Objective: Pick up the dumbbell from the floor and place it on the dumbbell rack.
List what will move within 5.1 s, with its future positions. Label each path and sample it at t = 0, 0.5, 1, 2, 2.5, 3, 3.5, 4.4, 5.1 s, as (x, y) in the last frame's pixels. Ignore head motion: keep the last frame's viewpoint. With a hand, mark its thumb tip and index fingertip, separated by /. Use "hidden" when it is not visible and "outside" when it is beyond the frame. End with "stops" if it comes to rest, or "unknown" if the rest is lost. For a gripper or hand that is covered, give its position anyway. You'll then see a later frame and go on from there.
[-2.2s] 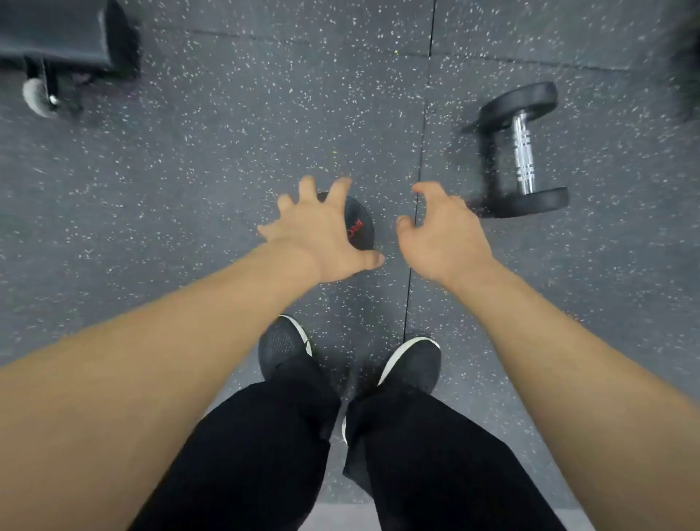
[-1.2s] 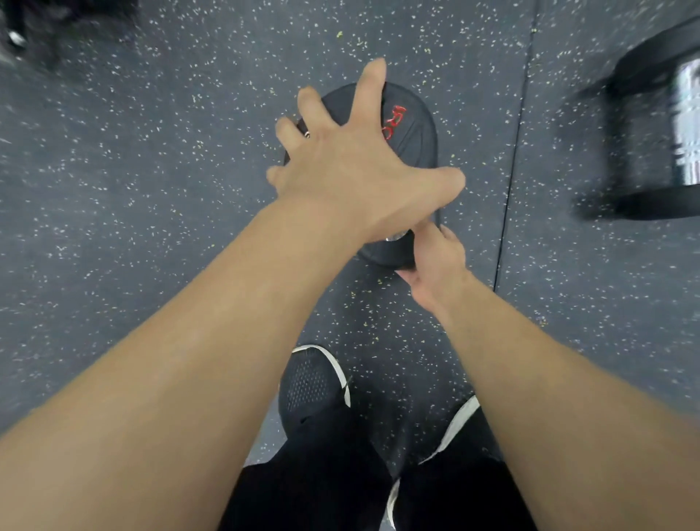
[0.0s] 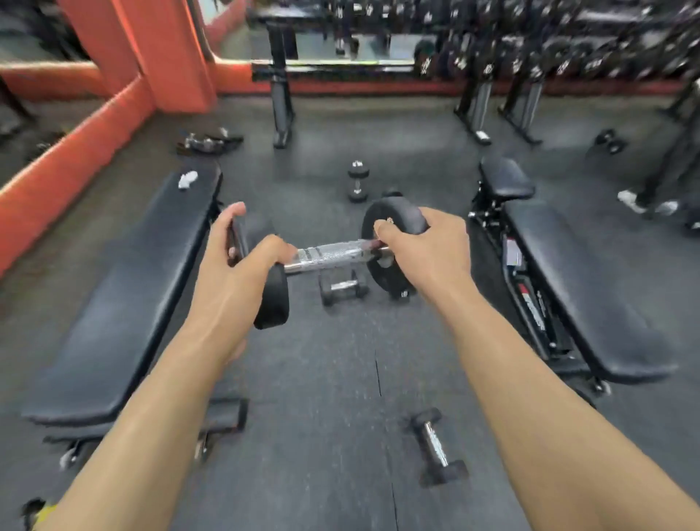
small black dumbbell with chrome handle: (330, 256) outside outside outside outside outside outside (264, 14) (260, 63)
left hand: (291, 250)/(258, 196) outside outside outside outside outside outside (255, 21)/(255, 21) (255, 68)/(254, 76)
right hand: (378, 221)/(397, 245) outside outside outside outside outside outside (269, 16)/(267, 17) (262, 63)/(254, 63)

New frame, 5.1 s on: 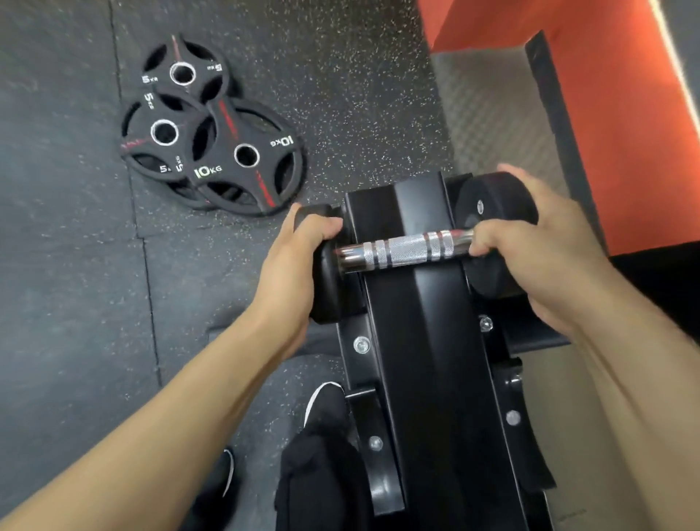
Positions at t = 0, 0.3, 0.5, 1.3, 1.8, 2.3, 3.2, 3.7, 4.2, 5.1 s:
small black dumbbell with chrome handle: (405, 251) (412, 238) (406, 243) stops
left hand: (337, 218)/(330, 217) (358, 209)/(318, 190) (365, 172)/(342, 134) unknown
right hand: (471, 245)/(491, 160) (458, 206)/(485, 147) (453, 157)/(472, 107) unknown

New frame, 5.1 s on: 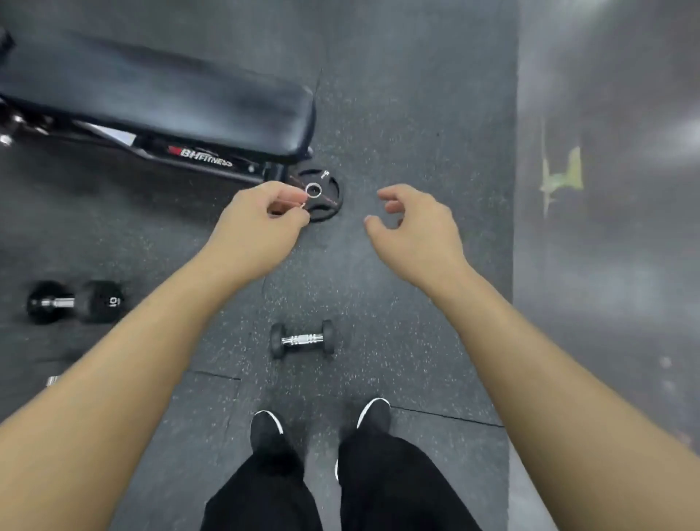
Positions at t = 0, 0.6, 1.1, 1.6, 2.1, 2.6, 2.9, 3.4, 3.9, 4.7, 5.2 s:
small black dumbbell with chrome handle: (302, 339) (302, 339) (304, 337) (196, 260) hidden hidden hidden hidden hidden hidden hidden
left hand: (304, 208)/(314, 196) (298, 325)/(272, 314) (286, 337)/(280, 333) (160, 275)/(140, 268) unknown
right hand: (366, 214)/(375, 192) (318, 329)/(335, 309) (321, 340)/(322, 331) (241, 259)/(243, 229) unknown

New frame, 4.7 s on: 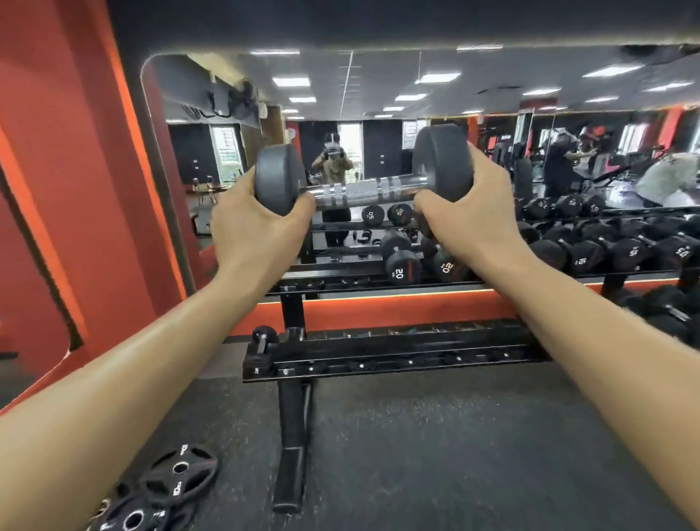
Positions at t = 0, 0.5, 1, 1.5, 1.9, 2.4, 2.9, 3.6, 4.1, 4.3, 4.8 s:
small black dumbbell with chrome handle: (363, 193) (348, 223) (304, 273) (306, 325) (314, 339) (309, 338) (309, 338) hidden hidden hidden hidden
left hand: (309, 192)/(295, 194) (327, 226)/(319, 228) (294, 284)/(287, 287) (304, 337)/(299, 345) (315, 353)/(309, 361) (294, 335)/(284, 338) (253, 274)/(249, 266) (102, 279)/(80, 258) unknown
right hand: (422, 196)/(431, 178) (372, 221)/(372, 213) (316, 267)/(311, 258) (313, 318)/(300, 313) (320, 331)/(305, 326) (300, 319)/(291, 316) (263, 269)/(251, 265) (83, 261)/(35, 247) unknown

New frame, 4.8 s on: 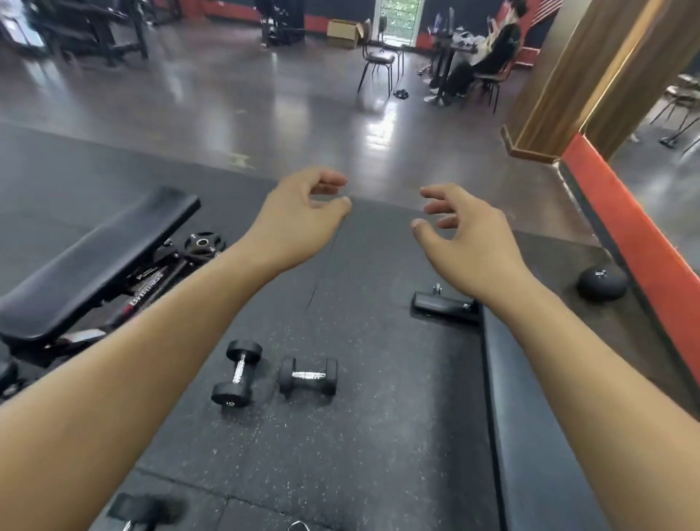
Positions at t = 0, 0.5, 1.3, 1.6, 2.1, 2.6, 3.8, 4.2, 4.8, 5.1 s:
thicker black dumbbell with chrome handle: (308, 377) (308, 377) (308, 377) (308, 377) (308, 377) (308, 377) (309, 378) (308, 364) (272, 171) outside
left hand: (345, 194)/(349, 179) (332, 157)/(330, 151) (259, 63)/(253, 58) (198, 70)/(187, 67) (231, 174)/(220, 180) (290, 278)/(299, 306) (322, 377)/(339, 389) (323, 360)/(327, 367) (308, 175)/(317, 175) outside
right hand: (416, 222)/(420, 191) (379, 153)/(379, 140) (291, 63)/(282, 54) (228, 69)/(213, 61) (220, 161)/(197, 165) (266, 258)/(238, 267) (293, 377)/(276, 391) (293, 358)/(280, 373) (231, 174)/(190, 157) outside

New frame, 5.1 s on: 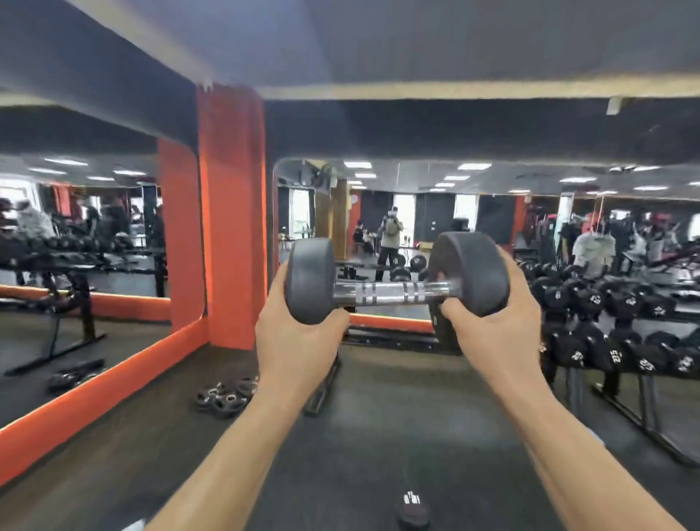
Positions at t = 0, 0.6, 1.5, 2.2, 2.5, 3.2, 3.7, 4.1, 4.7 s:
thicker black dumbbell with chrome handle: (392, 292) (331, 221) (370, 236) (388, 258) (382, 274) (368, 317) (366, 322) (367, 321) (370, 295)
left hand: (342, 313)/(310, 255) (317, 230)/(312, 211) (361, 239)/(358, 234) (378, 262)/(373, 263) (375, 280)/(371, 280) (368, 324)/(363, 324) (369, 327)/(364, 329) (364, 322)/(356, 328) (355, 292)/(352, 292)
right hand: (447, 299)/(485, 244) (368, 231)/(387, 208) (384, 239)/(388, 231) (393, 261)/(393, 257) (385, 276)/(384, 273) (370, 313)/(364, 308) (368, 316)/(360, 312) (369, 317)/(363, 314) (362, 287)/(357, 285)

